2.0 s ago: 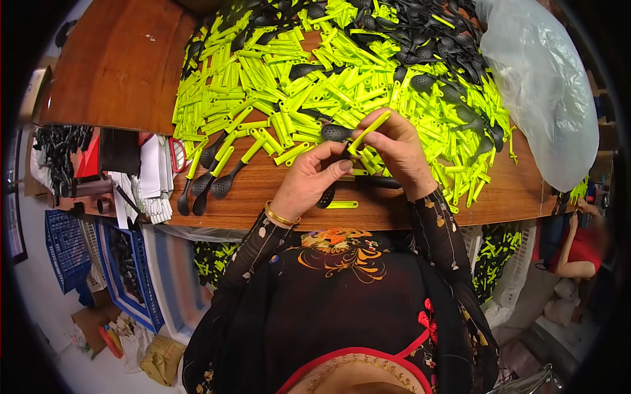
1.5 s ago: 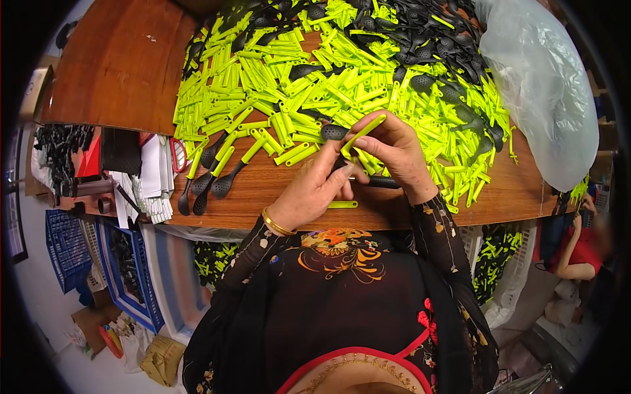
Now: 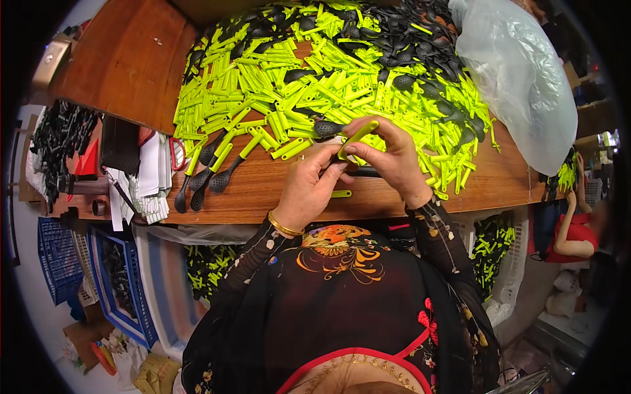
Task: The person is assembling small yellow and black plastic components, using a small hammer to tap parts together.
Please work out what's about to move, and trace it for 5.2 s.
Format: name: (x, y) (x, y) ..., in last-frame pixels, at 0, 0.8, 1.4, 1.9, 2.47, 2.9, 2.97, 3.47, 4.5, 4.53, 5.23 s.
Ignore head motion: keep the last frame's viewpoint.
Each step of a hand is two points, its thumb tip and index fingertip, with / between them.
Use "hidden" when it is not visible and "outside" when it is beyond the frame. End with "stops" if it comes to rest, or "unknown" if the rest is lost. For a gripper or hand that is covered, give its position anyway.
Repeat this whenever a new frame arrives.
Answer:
small hammer: (363, 171) (363, 171) (363, 171) (363, 171) (363, 171) (363, 171) (363, 171) (363, 171) (363, 171) (363, 171) (335, 166)
black slotted spoon head: (333, 164) (287, 211) (333, 188) (363, 196) (366, 190) (390, 200) (394, 199) hidden hidden hidden (295, 211)
yellow-green handle half: (358, 138) (278, 139) (338, 167) (365, 178) (371, 169) (386, 178) (391, 177) (407, 154) (373, 170) (367, 176) (323, 194)
yellow-green handle cover strip: (340, 194) (326, 194) (345, 176) (371, 178) (379, 171) (397, 181) (400, 180) (409, 156) (372, 172) (366, 178) hidden
left hand: (342, 162)/(351, 149) (281, 162)/(291, 155) (329, 186)/(336, 174) (356, 191)/(359, 178) (362, 184)/(363, 173) (377, 192)/(378, 179) (379, 192)/(380, 180) (390, 169)/(389, 161) (357, 190)/(359, 176) (349, 193)/(352, 178) (304, 204)/(301, 183)
right hand: (346, 146)/(348, 134) (336, 196)/(331, 186) (358, 180)/(348, 171) (367, 183)/(359, 160) (370, 179)/(378, 151) (390, 185)/(396, 162) (392, 185)/(398, 161) (400, 161)/(402, 139) (380, 166)/(368, 167) (382, 160)/(370, 163) (370, 173)/(366, 159)

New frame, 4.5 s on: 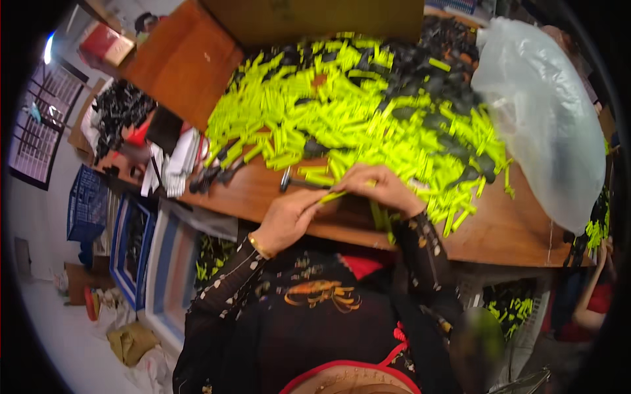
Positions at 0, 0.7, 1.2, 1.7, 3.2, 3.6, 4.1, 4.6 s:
small hammer: (304, 183) (310, 185) (320, 209) (328, 209) (331, 190) (330, 191) (310, 208) (311, 207)
black slotted spoon head: hidden (255, 206) (274, 201) (277, 200) hidden (214, 187) stops
yellow-green handle half: (333, 195) (291, 205) (301, 196) (304, 194) (258, 179) stops
black spoon with yellow-green handle: (241, 163) (241, 163) (241, 163) (241, 163) (241, 163) (238, 155) (282, 206) (282, 205)
left hand: (317, 209)/(324, 197) (283, 214)/(282, 194) (289, 214)/(292, 203) (291, 211)/(294, 202) (248, 180)/(246, 170) (238, 162)/(238, 158) (279, 209)/(276, 206) (279, 207)/(276, 205)
right hand: (352, 183)/(343, 186) (347, 198)/(346, 184) (352, 241)/(341, 218) (356, 241)/(347, 220) (351, 223)/(355, 206) (347, 225)/(352, 206) (335, 235)/(328, 219) (337, 233)/(332, 215)

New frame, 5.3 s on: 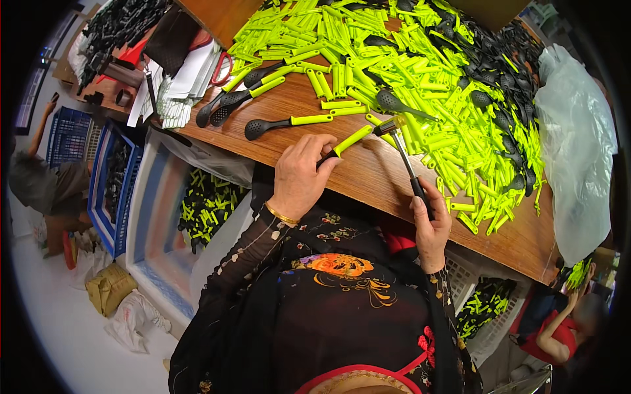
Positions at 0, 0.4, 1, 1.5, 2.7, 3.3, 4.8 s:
small hammer: (407, 164) (408, 162) (393, 174) (383, 169) (413, 160) (399, 179) (395, 168)
black spoon with yellow-green handle: (333, 153) (333, 153) (317, 176) (312, 176) (276, 119) stops
black slotted spoon with yellow-green handle: (248, 96) (248, 96) (248, 96) (248, 96) (344, 131) (345, 156) (295, 125)
black slotted spoon with yellow-green handle: (236, 97) (236, 97) (236, 97) (236, 97) (236, 97) (236, 97) (260, 83)
left hand: (337, 159)/(334, 146) (329, 159)/(338, 146) (322, 181)/(320, 171) (315, 180)/(312, 168) (333, 134)/(343, 123) (336, 159)/(346, 131) (263, 89)/(260, 83)
right hand: (414, 200)/(420, 180) (416, 199)/(421, 181) (403, 211)/(409, 193) (398, 203)/(399, 186) (419, 196)/(426, 177) (409, 212)/(415, 195) (408, 201)/(411, 185)

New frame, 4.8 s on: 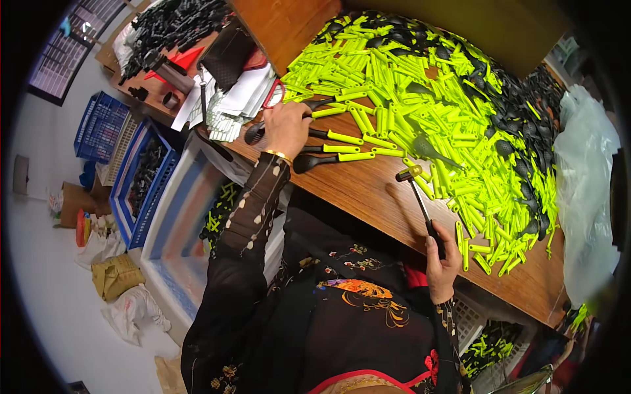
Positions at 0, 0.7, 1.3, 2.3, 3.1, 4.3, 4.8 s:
small hammer: (422, 208) (422, 213) (412, 219) (419, 204) (435, 216) (449, 201) (448, 199)
black slotted spoon with yellow-green handle: (310, 115) (376, 201) (374, 197) (327, 153) (327, 153) (334, 153) hidden
black spoon with yellow-green handle: (259, 129) (259, 129) (259, 129) (271, 113) (389, 191) (352, 172) (338, 178)
left hand: (310, 121)/(308, 115) (369, 204)/(368, 200) (368, 198)/(365, 196) (280, 117)/(277, 108) (375, 195)/(388, 183) (346, 179)/(337, 140) (322, 172)/(330, 147)
right hand: (430, 239)/(435, 225) (429, 246)/(436, 229) (426, 250)/(429, 233) (429, 237)/(433, 223) (439, 251)/(447, 237) (450, 235)/(456, 219) (451, 234)/(459, 218)

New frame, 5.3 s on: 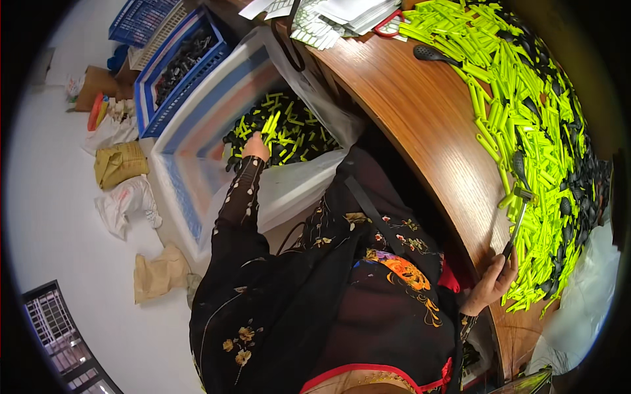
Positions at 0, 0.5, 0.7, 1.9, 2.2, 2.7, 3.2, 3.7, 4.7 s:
small hammer: (518, 225) (525, 231) (523, 228) (521, 229) (523, 234) (492, 183) (501, 184) (523, 205) (547, 285)
black spoon with yellow-green handle: (435, 55) (435, 55) (435, 55) (449, 59) (456, 73) (439, 138) (440, 137) (427, 133) hidden
left hand: (265, 145)/(260, 133) (287, 157)/(287, 156) (276, 170)/(272, 163) (449, 67)/(457, 59) (450, 81)/(464, 74) (434, 143)/(436, 139) (435, 142)/(437, 137) (423, 136)/(434, 123) (263, 132)/(260, 129)
right hand: (501, 258)/(512, 248) (511, 266)/(524, 258) (509, 265)/(520, 258) (492, 258)/(503, 249) (491, 262)/(503, 252) (467, 218)/(483, 201) (478, 220)/(491, 204) (498, 239)/(507, 223) (530, 296)/(539, 290)

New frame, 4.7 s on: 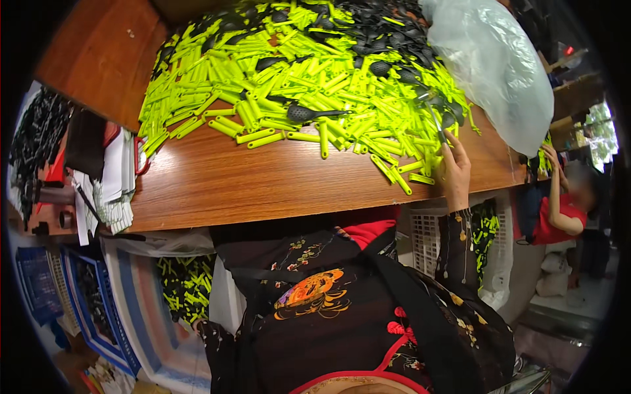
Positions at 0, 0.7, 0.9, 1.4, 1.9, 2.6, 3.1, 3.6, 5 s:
small hammer: (438, 126) (487, 143) (488, 138) (477, 128) stops
pile of yellow-green handles and black spoon heads: (311, 84) (311, 84) (311, 84) (340, 89) (324, 78) (318, 65) stops
left hand: (181, 297)/(177, 297) (128, 62)/(147, 39) (346, 186)/(371, 174) (407, 222)/(427, 191) (369, 166)/(382, 138) (381, 70)/(408, 38) unknown
right hand: (444, 144)/(444, 131) (484, 151)/(484, 144) (480, 142)/(485, 136) (449, 109)/(452, 98) (405, 80)/(410, 69) (405, 35)/(399, 10) unknown

